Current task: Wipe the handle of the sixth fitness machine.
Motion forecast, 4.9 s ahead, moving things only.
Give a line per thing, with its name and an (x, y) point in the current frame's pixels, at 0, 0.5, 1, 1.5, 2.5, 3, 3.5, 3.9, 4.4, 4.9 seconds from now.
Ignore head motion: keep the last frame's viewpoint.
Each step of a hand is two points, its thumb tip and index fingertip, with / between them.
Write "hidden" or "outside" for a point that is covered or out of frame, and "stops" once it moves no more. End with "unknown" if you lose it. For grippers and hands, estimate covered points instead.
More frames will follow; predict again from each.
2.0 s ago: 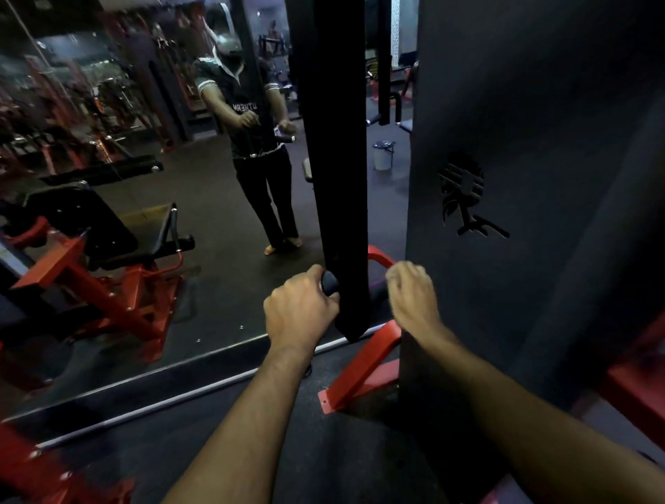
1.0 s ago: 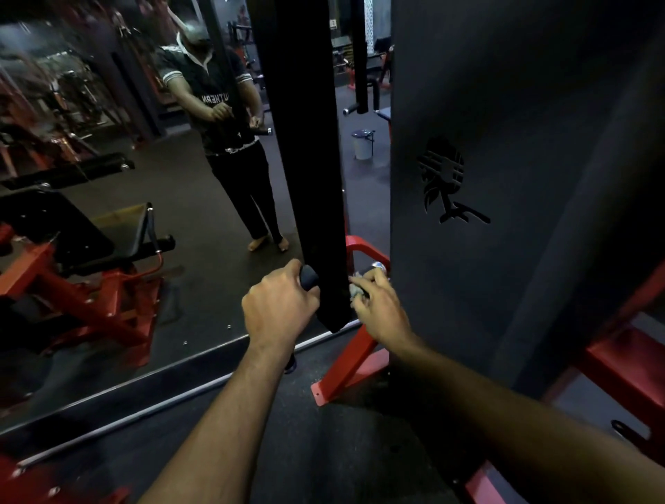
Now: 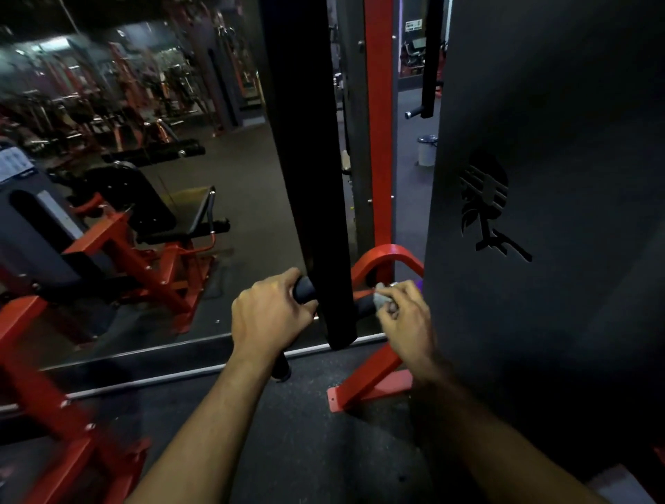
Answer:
small grey cloth: (383, 300) (397, 315) (386, 311) (386, 311) (371, 329) (376, 326) (381, 322) (336, 338) (276, 361) (292, 352)
black machine arm with curved handle: (317, 291) (317, 291) (312, 290) (313, 293) (315, 294) (318, 292) (310, 294) (321, 317) (320, 332) (333, 326)
left hand: (315, 299)/(296, 293) (315, 299)/(295, 293) (315, 297)/(297, 291) (317, 299)/(299, 293) (317, 300)/(298, 294) (316, 300)/(297, 294) (311, 312)/(308, 293) (296, 359)/(309, 355) (278, 353)/(315, 349) (285, 345)/(327, 363)
right hand: (386, 305)/(380, 293) (396, 310)/(397, 304) (379, 315)/(384, 300) (385, 311)/(384, 294) (374, 337)/(367, 327) (371, 299)/(356, 300) (391, 324)/(379, 304) (354, 340)/(333, 327) (283, 379)/(275, 360) (303, 363)/(296, 343)

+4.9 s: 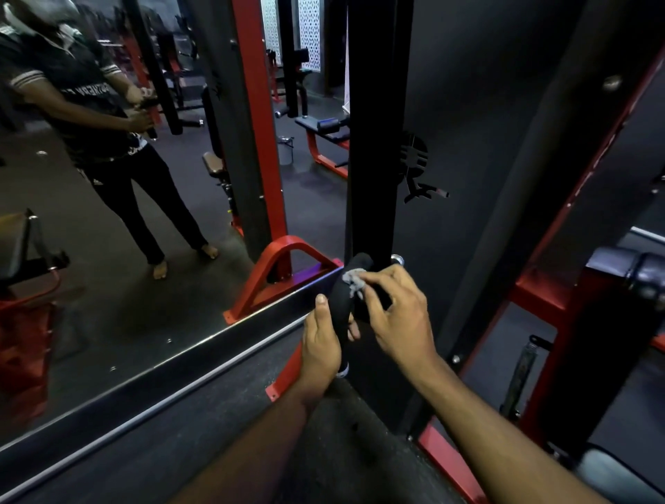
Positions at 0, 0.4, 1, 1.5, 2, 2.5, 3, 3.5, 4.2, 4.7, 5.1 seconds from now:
small grey cloth: (354, 282) (351, 269) (329, 266) (341, 246) (337, 288) (335, 285) (336, 261) (315, 251) (335, 265) (321, 270) (321, 264)
black machine arm with curved handle: (361, 263) (355, 261) (342, 257) (344, 249) (333, 253) (334, 252) (331, 254) (327, 259) (327, 249) (322, 246) (314, 260)
left hand: (319, 296)/(335, 311) (312, 291)/(338, 310) (295, 286)/(326, 295) (302, 284)/(339, 304) (290, 279)/(317, 295) (290, 282)/(316, 306) (293, 281)/(324, 313) (295, 287)/(314, 306) (282, 271)/(304, 288) (285, 284)/(290, 282) unknown
right hand: (366, 285)/(357, 273) (361, 270)/(352, 257) (341, 270)/(330, 260) (349, 247)/(345, 237) (347, 284)/(342, 272) (346, 284)/(341, 277) (347, 263)/(343, 248) (337, 264)/(318, 239) (336, 264)/(328, 264) (331, 260)/(320, 252) unknown

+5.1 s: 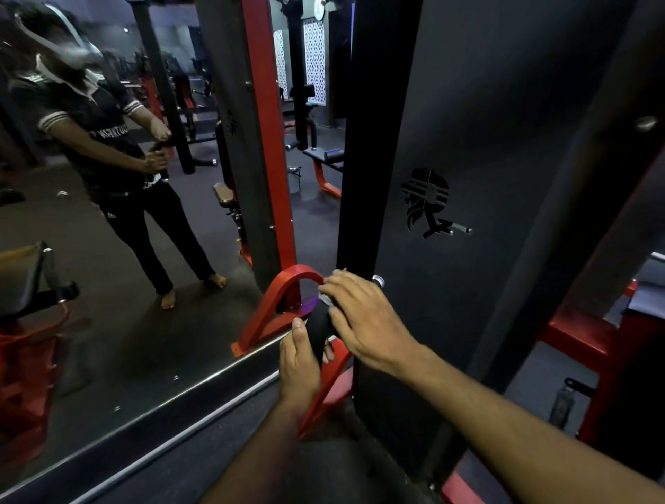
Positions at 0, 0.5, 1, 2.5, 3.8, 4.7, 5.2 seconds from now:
small grey cloth: (345, 309) (345, 302) (345, 293) (350, 345) (356, 326) (355, 345) (342, 381)
black machine arm with curved handle: (336, 303) (326, 322) (335, 311) (355, 297) (358, 299) (362, 299) (354, 300)

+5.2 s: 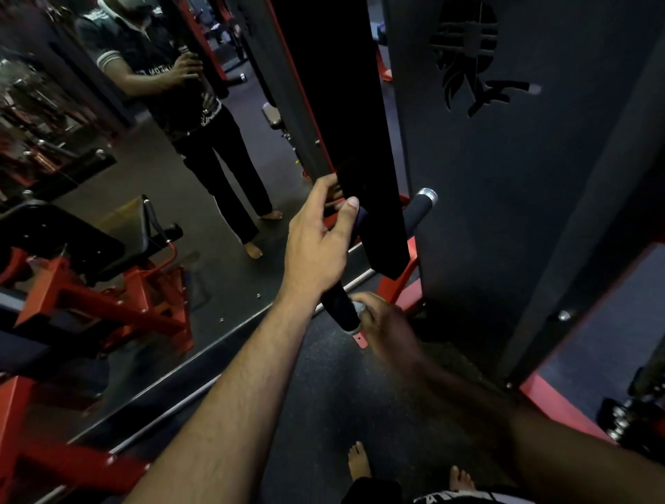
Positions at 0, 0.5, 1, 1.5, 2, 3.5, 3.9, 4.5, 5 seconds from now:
small grey cloth: (359, 308) (359, 308) (360, 308) (347, 283) (358, 318) hidden hidden hidden (363, 269)
black machine arm with curved handle: (356, 220) (357, 217) (355, 218) (350, 216) (349, 217) (370, 223) (394, 229) (388, 246) (368, 236)
left hand: (351, 199)/(349, 181) (346, 196)/(343, 184) (326, 202)/(338, 185) (319, 199)/(327, 179) (316, 203)/(327, 183) (352, 210)/(350, 175) (381, 220)/(375, 181) (384, 220)/(378, 173) (378, 215)/(390, 180)
right hand: (362, 308)/(345, 303) (340, 261)/(321, 251) (359, 310)/(343, 315) (338, 273)/(322, 260) (356, 312)/(342, 302) (343, 313)/(343, 343) (393, 320)/(374, 330) (386, 305)/(356, 328) (374, 281)/(376, 245)

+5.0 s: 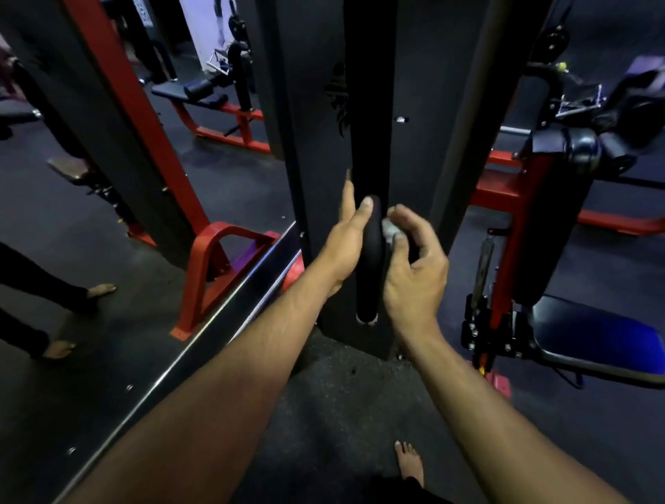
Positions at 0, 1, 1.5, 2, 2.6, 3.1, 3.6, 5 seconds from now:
small grey cloth: (390, 231) hidden hidden hidden (346, 320) (371, 302) (395, 322) outside
black machine arm with curved handle: (371, 213) (373, 210) (369, 210) (360, 212) (356, 212) (359, 211) (356, 211) hidden
left hand: (371, 198)/(358, 176) (315, 297)/(358, 314) (306, 296)/(355, 310) (309, 295)/(348, 312) (306, 297)/(347, 311) (324, 307)/(349, 315) (347, 322)/(381, 324) outside
right hand: (402, 235)/(399, 208) (354, 344)/(348, 340) (366, 336)/(348, 330) (369, 266)/(346, 254) (356, 340)/(341, 331) (373, 306)/(371, 282) (403, 326)/(388, 310) outside

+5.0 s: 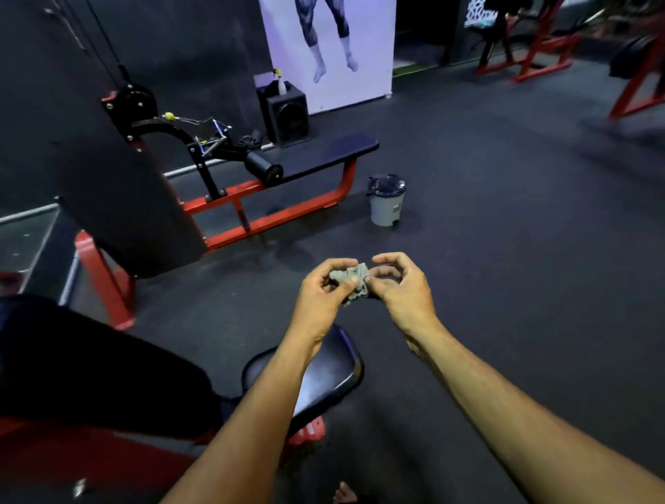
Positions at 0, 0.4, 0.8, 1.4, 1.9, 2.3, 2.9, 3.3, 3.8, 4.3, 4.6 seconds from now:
small grey cloth: (352, 281) (397, 210) (420, 157) (318, 142) (225, 146) (135, 168) (24, 210) outside outside outside outside
left hand: (355, 281)/(356, 269) (402, 224)/(406, 194) (415, 157)/(419, 154) (320, 152)/(318, 137) (223, 149)/(218, 146) (135, 171)/(127, 165) (19, 219)/(9, 212) outside outside outside outside
right hand: (370, 281)/(373, 265) (395, 208)/(404, 197) (422, 152)/(423, 149) (318, 136)/(317, 137) (223, 148)/(220, 142) (137, 169)/(131, 164) (25, 213)/(21, 209) outside outside outside outside

